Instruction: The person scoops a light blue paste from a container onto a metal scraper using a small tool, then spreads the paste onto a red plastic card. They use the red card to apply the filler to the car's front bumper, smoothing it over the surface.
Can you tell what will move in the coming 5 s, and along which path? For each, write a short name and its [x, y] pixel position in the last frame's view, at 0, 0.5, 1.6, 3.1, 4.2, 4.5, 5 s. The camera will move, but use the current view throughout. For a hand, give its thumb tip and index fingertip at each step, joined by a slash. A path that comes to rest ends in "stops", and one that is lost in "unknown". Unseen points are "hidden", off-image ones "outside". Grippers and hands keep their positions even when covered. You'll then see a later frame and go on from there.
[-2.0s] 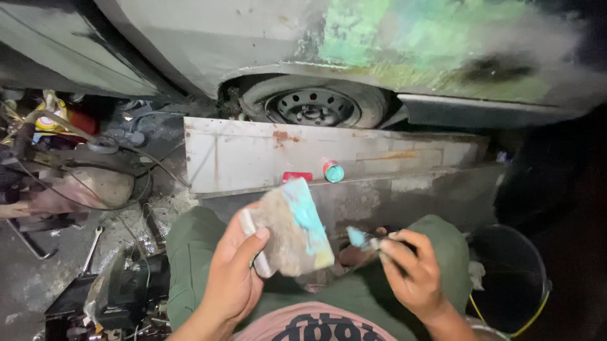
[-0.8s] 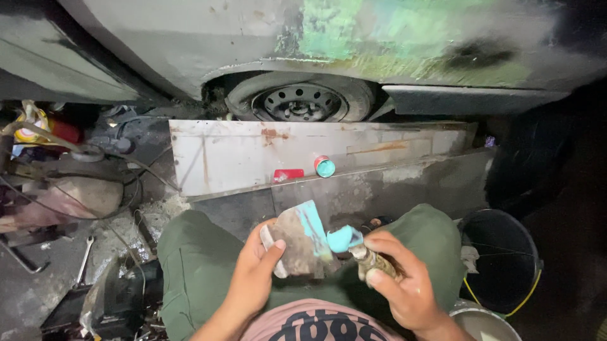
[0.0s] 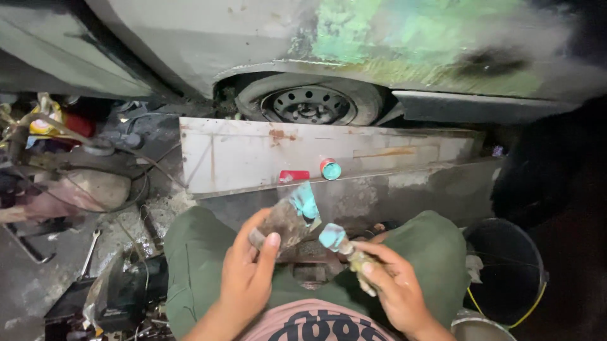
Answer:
wide metal scraper: [287, 221] [308, 230] [279, 217] [289, 215] [303, 246] [295, 225] [319, 229]
small putty knife: [351, 254] [348, 244] [355, 249] [359, 247] [360, 249] [379, 249] [352, 251]
left hand: [273, 238]/[275, 214] [291, 252]/[304, 227] [267, 235]/[272, 208] [279, 234]/[281, 207] [282, 240]/[290, 221] [276, 234]/[278, 211] [291, 256]/[317, 235]
right hand: [364, 266]/[353, 248] [358, 249]/[347, 233] [368, 262]/[359, 243] [371, 258]/[360, 239] [375, 259]/[362, 253] [385, 262]/[379, 241] [360, 253]/[349, 239]

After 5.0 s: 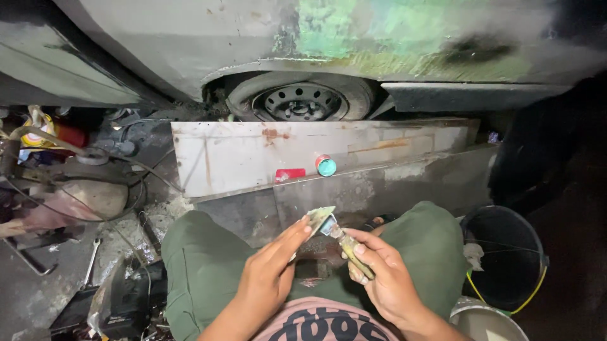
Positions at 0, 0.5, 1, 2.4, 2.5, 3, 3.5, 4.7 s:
wide metal scraper: [311, 225] [292, 238] [276, 229] [293, 243] [297, 249] [279, 226] [307, 227] [286, 243]
small putty knife: [347, 245] [373, 243] [366, 244] [365, 248] [350, 249] [370, 248] [348, 247] [374, 236]
left hand: [285, 254]/[308, 231] [277, 240]/[278, 222] [253, 234]/[252, 211] [276, 243]/[279, 226] [279, 245]/[284, 229] [259, 237]/[258, 214] [282, 255]/[309, 237] [264, 235]/[271, 216]
right hand: [355, 248]/[344, 234] [380, 259]/[376, 233] [375, 258]/[370, 246] [370, 261]/[367, 241] [361, 258]/[352, 250] [381, 260]/[373, 242] [357, 246]/[344, 232] [381, 250]/[377, 230]

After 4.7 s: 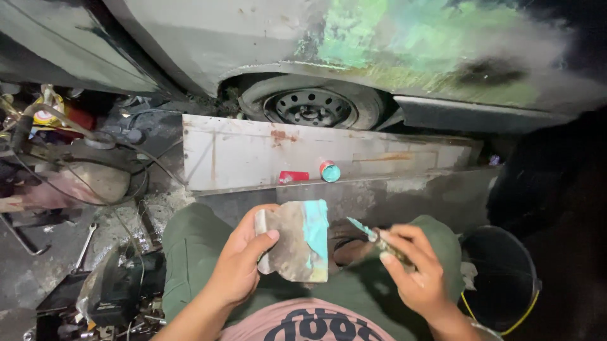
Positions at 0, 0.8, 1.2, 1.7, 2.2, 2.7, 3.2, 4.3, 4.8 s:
wide metal scraper: [294, 241] [292, 226] [304, 228] [298, 231] [303, 237] [287, 194] [305, 206] [300, 236] [285, 211]
small putty knife: [381, 242] [377, 237] [361, 238] [372, 234] [347, 233] [353, 229] [350, 224] [344, 230] [356, 219]
left hand: [274, 231]/[281, 214] [275, 222]/[279, 204] [295, 239]/[302, 222] [287, 244]/[296, 225] [285, 231]/[292, 212] [269, 203]/[268, 182] [299, 220]/[309, 199] [282, 232]/[289, 213] [268, 206]/[272, 189]
right hand: [387, 255]/[384, 235] [390, 245]/[378, 227] [374, 243]/[360, 229] [388, 241]/[373, 223] [358, 244]/[353, 231] [365, 238]/[355, 222] [361, 228]/[351, 217] [358, 239]/[347, 230] [365, 231]/[360, 218]

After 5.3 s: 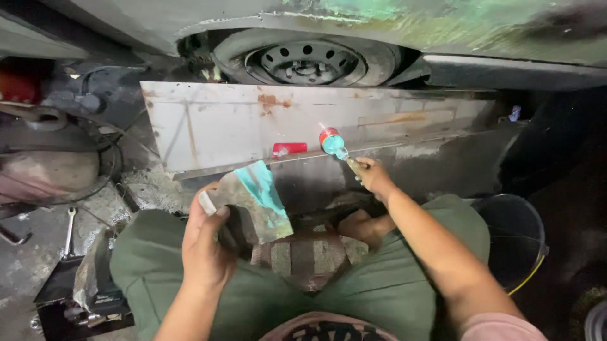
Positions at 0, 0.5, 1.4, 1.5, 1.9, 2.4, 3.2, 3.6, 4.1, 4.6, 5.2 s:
wide metal scraper: [249, 206] [216, 193] [216, 188] [218, 192] [230, 184] [233, 183] [284, 211] [316, 264] [329, 265] [296, 255] outside
small putty knife: [352, 164] [318, 160] [314, 153] stops
red plastic card: [289, 148] [289, 148] [279, 146] [279, 146] [279, 122] [281, 92] [314, 206] [343, 237] [354, 259] [393, 270] outside
left hand: [224, 212]/[222, 190] [197, 198]/[192, 184] [194, 193]/[194, 182] [196, 194]/[198, 182] [209, 182]/[214, 175] [212, 182]/[216, 172] [271, 237]/[285, 205] [279, 296]/[322, 274] [294, 296]/[339, 287] [279, 269]/[281, 241] [309, 335]/[318, 298]
right hand: [353, 164]/[354, 159] [319, 164]/[323, 162] [281, 150]/[281, 137] [280, 152]/[279, 139] [281, 124]/[279, 104] [283, 99]/[288, 82] [321, 200]/[315, 192] [348, 236]/[343, 224] [368, 263]/[358, 242] [406, 283]/[398, 261] outside

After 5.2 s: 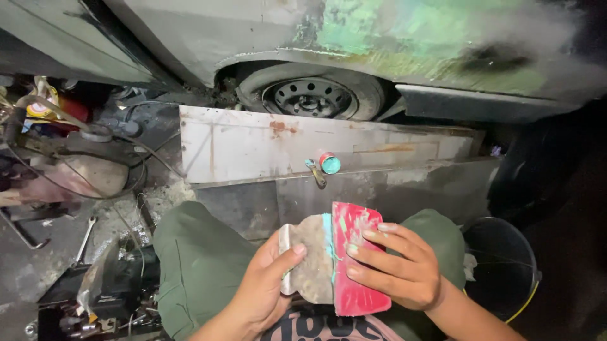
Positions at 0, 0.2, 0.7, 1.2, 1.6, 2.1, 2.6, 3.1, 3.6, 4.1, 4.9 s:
wide metal scraper: [309, 259] [315, 261] [296, 215] [329, 227] [308, 228] [301, 236] [291, 235] [309, 229] [320, 241] [327, 231] [305, 244]
red plastic card: [360, 259] [366, 266] [358, 239] [351, 223] [346, 240] [367, 241] [369, 258] [350, 234] [353, 232] [355, 233] [373, 253]
left hand: [303, 245]/[312, 230] [308, 248]/[317, 232] [278, 232]/[288, 209] [301, 263]/[330, 227] [299, 255]/[318, 234] [288, 233]/[292, 226] [275, 229]/[284, 208] [297, 248]/[305, 224] [311, 257]/[327, 231] [286, 264]/[325, 232] [291, 239]/[295, 229]
right hand: [368, 275]/[352, 269] [379, 286]/[361, 276] [368, 237]/[365, 228] [355, 220]/[350, 215] [357, 241]/[347, 234] [372, 261]/[360, 241] [384, 274]/[361, 263] [363, 233]/[359, 224] [364, 230]/[360, 223] [363, 230]/[358, 224] [390, 269]/[368, 253]

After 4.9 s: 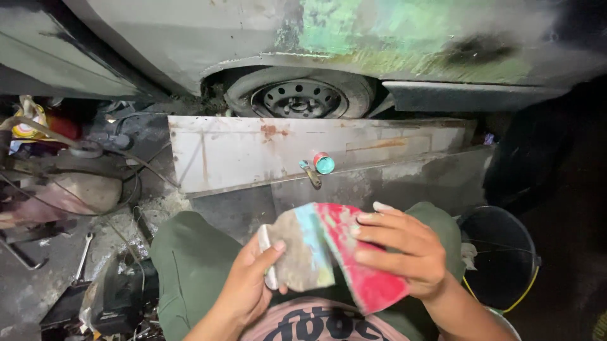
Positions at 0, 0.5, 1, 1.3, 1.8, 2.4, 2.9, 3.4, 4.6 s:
wide metal scraper: [298, 248] [308, 267] [300, 266] [296, 261] [289, 232] [275, 203] [311, 218] [309, 218] [285, 221]
red plastic card: [362, 256] [359, 275] [351, 231] [352, 229] [360, 231] [348, 240] [340, 215] [350, 214] [357, 233]
left hand: [283, 245]/[287, 234] [293, 257]/[305, 239] [279, 248]/[289, 240] [283, 245]/[282, 243] [271, 222]/[281, 215] [253, 203]/[257, 182] [299, 233]/[313, 212] [275, 248]/[307, 221] [268, 241]/[280, 215]
right hand: [380, 271]/[358, 255] [374, 295]/[358, 280] [354, 233]/[349, 229] [355, 231]/[345, 229] [370, 248]/[353, 227] [352, 265]/[343, 238] [347, 211]/[343, 207] [360, 211]/[352, 203] [366, 234]/[362, 223]

